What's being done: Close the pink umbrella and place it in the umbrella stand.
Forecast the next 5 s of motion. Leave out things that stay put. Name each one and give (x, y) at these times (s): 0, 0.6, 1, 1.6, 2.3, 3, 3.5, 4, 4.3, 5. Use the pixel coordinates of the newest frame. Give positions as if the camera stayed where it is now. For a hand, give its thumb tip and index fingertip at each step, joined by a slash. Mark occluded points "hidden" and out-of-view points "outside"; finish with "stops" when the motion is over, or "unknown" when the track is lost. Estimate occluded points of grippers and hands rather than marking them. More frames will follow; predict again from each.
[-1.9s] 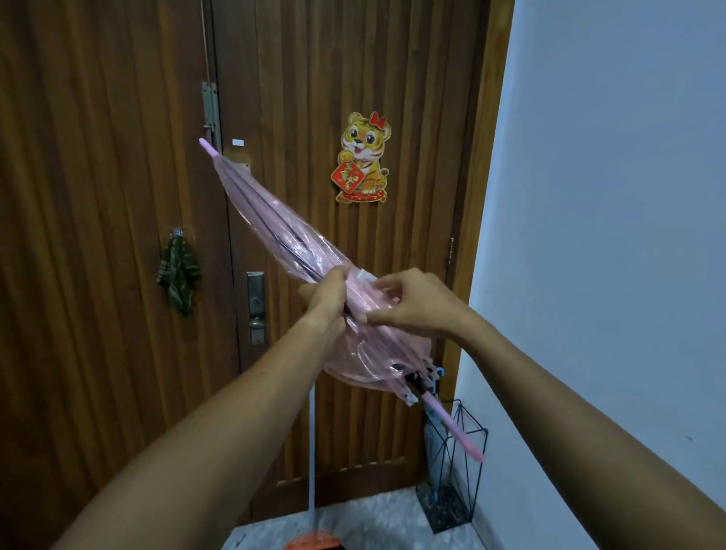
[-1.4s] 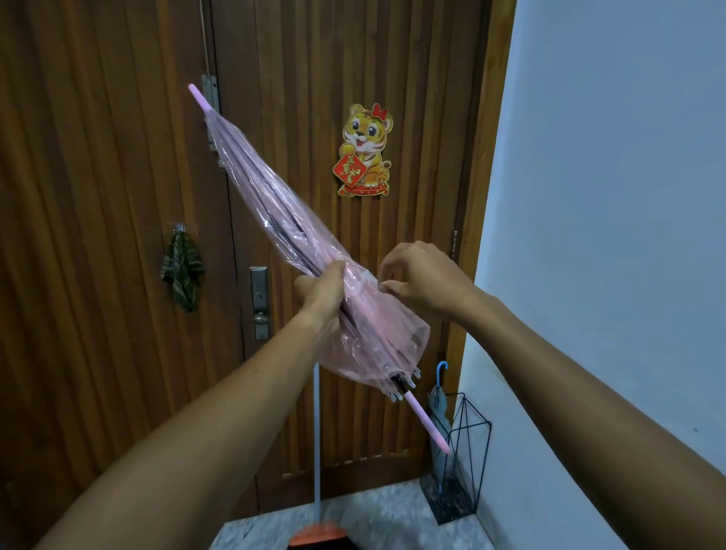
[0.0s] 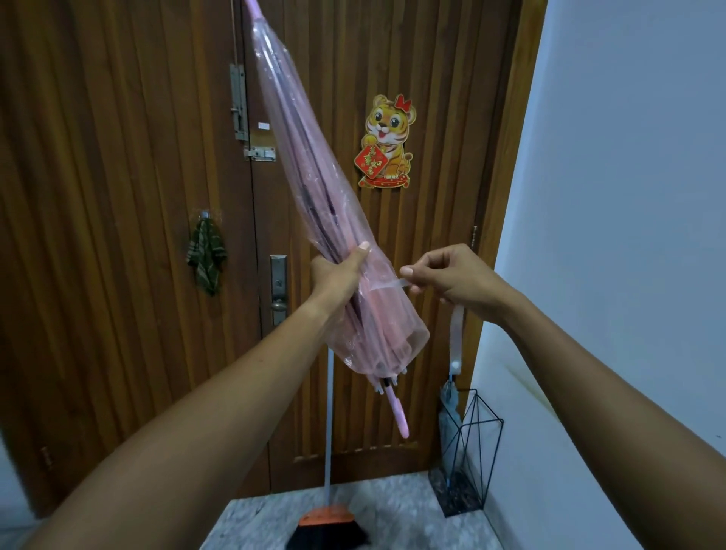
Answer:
pink umbrella: (340, 232) (359, 251) (362, 253) (356, 265) (348, 271) (334, 326) (348, 308) (358, 306) (356, 304) (379, 305)
left hand: (369, 242)/(350, 250) (383, 263)/(367, 257) (387, 271)/(368, 266) (361, 249)/(369, 244) (339, 265)/(350, 281) (358, 328)/(359, 297) (370, 314)/(367, 309) (379, 312)/(381, 306) (373, 316)/(380, 302) (385, 329)/(384, 303)
right hand: (404, 267)/(406, 283) (415, 298)/(422, 302) (417, 304)/(412, 311) (384, 297)/(368, 314) (369, 307)/(369, 296) (384, 293)/(386, 281) (416, 307)/(420, 307) (394, 274)/(395, 274) (398, 281)/(412, 283) (378, 274)/(393, 252)

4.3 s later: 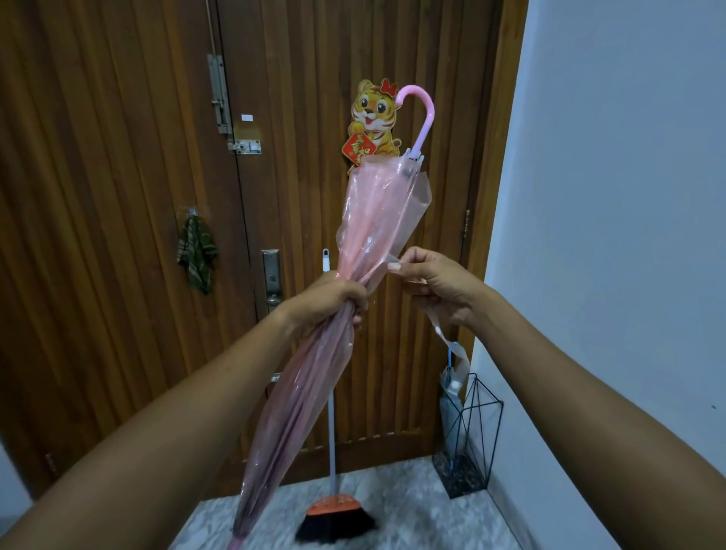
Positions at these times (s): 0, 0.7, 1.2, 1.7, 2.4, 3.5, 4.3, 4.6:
pink umbrella: (347, 295) (370, 295) (331, 302) (355, 313) (332, 312) (333, 312) (342, 312) (346, 305)
left hand: (365, 306)/(371, 291) (377, 318)/(376, 293) (346, 302)/(343, 304) (366, 316)/(382, 318) (350, 318)/(354, 314) (349, 321)/(353, 315) (367, 297)/(359, 280) (358, 301)/(369, 301)
right hand: (388, 269)/(402, 270) (367, 263)/(383, 240) (379, 262)/(382, 266) (381, 266)/(375, 253) (369, 261)/(386, 283) (367, 275)/(381, 292) (360, 264)/(363, 274) (371, 258)/(375, 270)

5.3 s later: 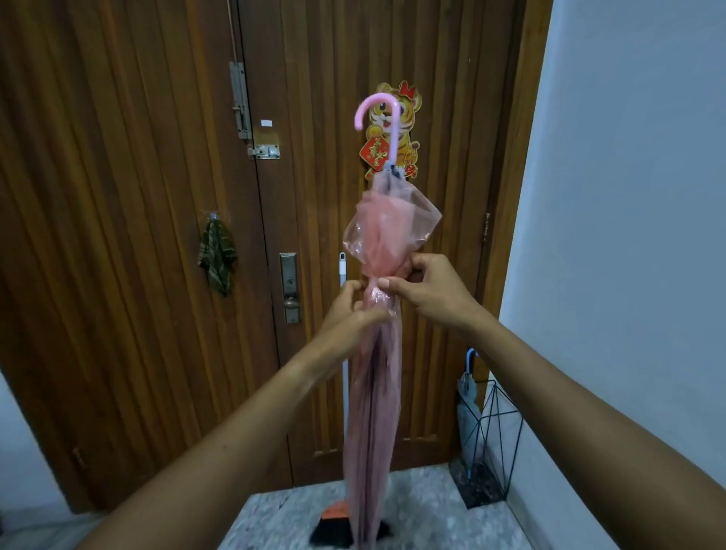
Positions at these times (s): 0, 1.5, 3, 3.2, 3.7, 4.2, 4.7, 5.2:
pink umbrella: (378, 327) (360, 319) (419, 327) (450, 329) (492, 318) (488, 300) (500, 323) (498, 365)
left hand: (395, 316)/(383, 286) (368, 279)/(381, 275) (427, 314)/(422, 289) (445, 293)/(442, 287) (483, 293)/(478, 286) (483, 285)/(483, 283) (497, 319)/(497, 316) (497, 370)/(496, 368)
right hand: (375, 283)/(388, 284) (382, 270)/(374, 267) (435, 284)/(437, 287) (452, 300)/(475, 286) (486, 300)/(482, 274) (494, 299)/(488, 286) (501, 328)/(500, 320) (497, 374)/(496, 367)

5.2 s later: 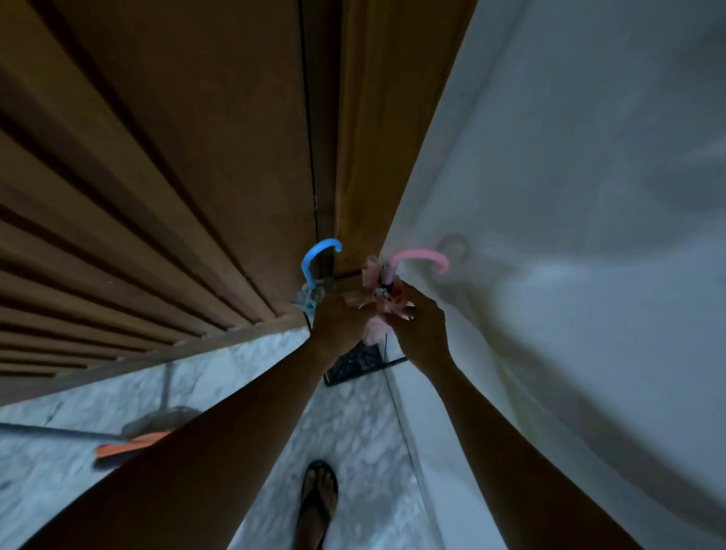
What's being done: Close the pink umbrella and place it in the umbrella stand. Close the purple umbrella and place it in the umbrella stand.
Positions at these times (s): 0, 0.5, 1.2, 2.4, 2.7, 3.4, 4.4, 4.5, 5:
left hand: (382, 308)/(381, 301) (374, 294)/(374, 283) outside unknown
right hand: (380, 310)/(385, 286) (373, 298)/(391, 277) (81, 442)/(122, 382) unknown

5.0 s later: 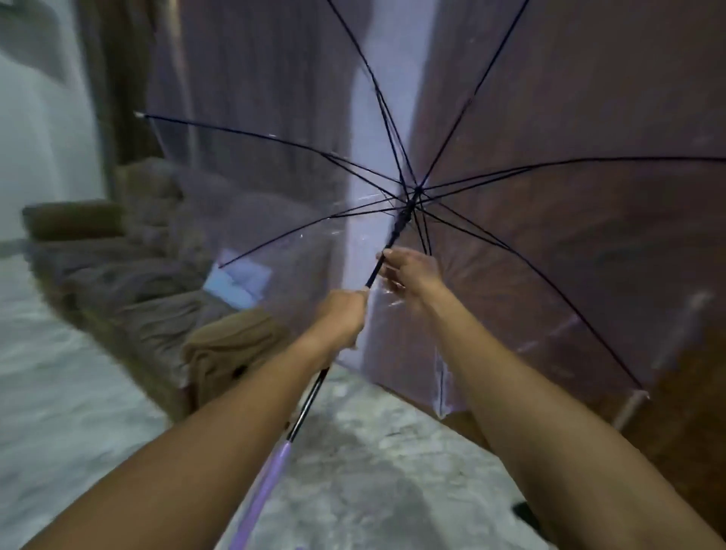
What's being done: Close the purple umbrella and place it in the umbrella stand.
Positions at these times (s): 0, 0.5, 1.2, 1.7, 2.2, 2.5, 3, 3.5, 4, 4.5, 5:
purple umbrella: (400, 225) outside outside outside outside outside outside outside outside outside outside
left hand: (365, 297)/(364, 320) outside outside outside outside outside outside outside outside outside outside
right hand: (386, 259)/(381, 256) outside outside outside outside outside outside outside outside outside outside

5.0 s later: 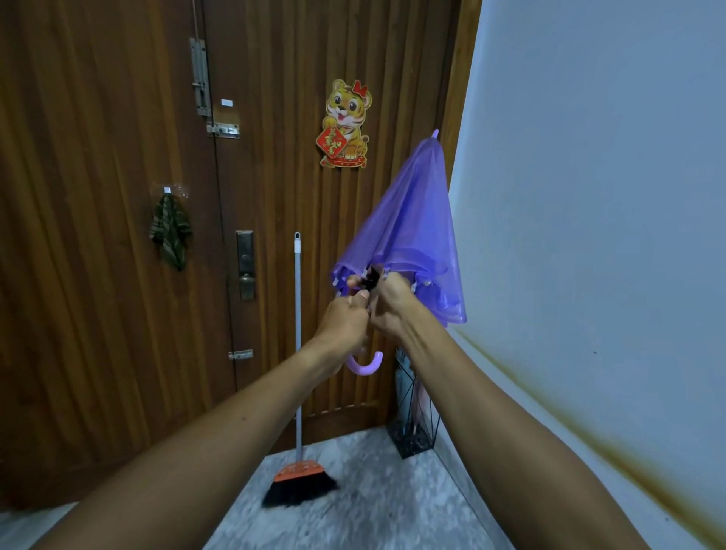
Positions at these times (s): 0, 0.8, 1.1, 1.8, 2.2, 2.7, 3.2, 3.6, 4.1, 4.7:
purple umbrella: (406, 236) (377, 203) (402, 196) (290, 230) (319, 228) (308, 277) (262, 316) (256, 317) (252, 314) (248, 315)
left hand: (362, 290)/(372, 313) (340, 273)/(335, 313) (372, 295)/(356, 335) (309, 237)/(301, 247) (335, 234)/(339, 243) (335, 325)/(341, 257) (300, 312)/(295, 294) (301, 307)/(289, 288) (298, 302)/(290, 283) (291, 306)/(282, 285)
right hand: (374, 272)/(367, 274) (387, 182)/(391, 216) (377, 217)/(386, 216) (320, 293)/(323, 262) (314, 293)/(332, 233) (359, 329)/(343, 289) (368, 250)/(368, 241) (366, 273)/(367, 244) (350, 262)/(352, 257) (327, 278)/(338, 271)

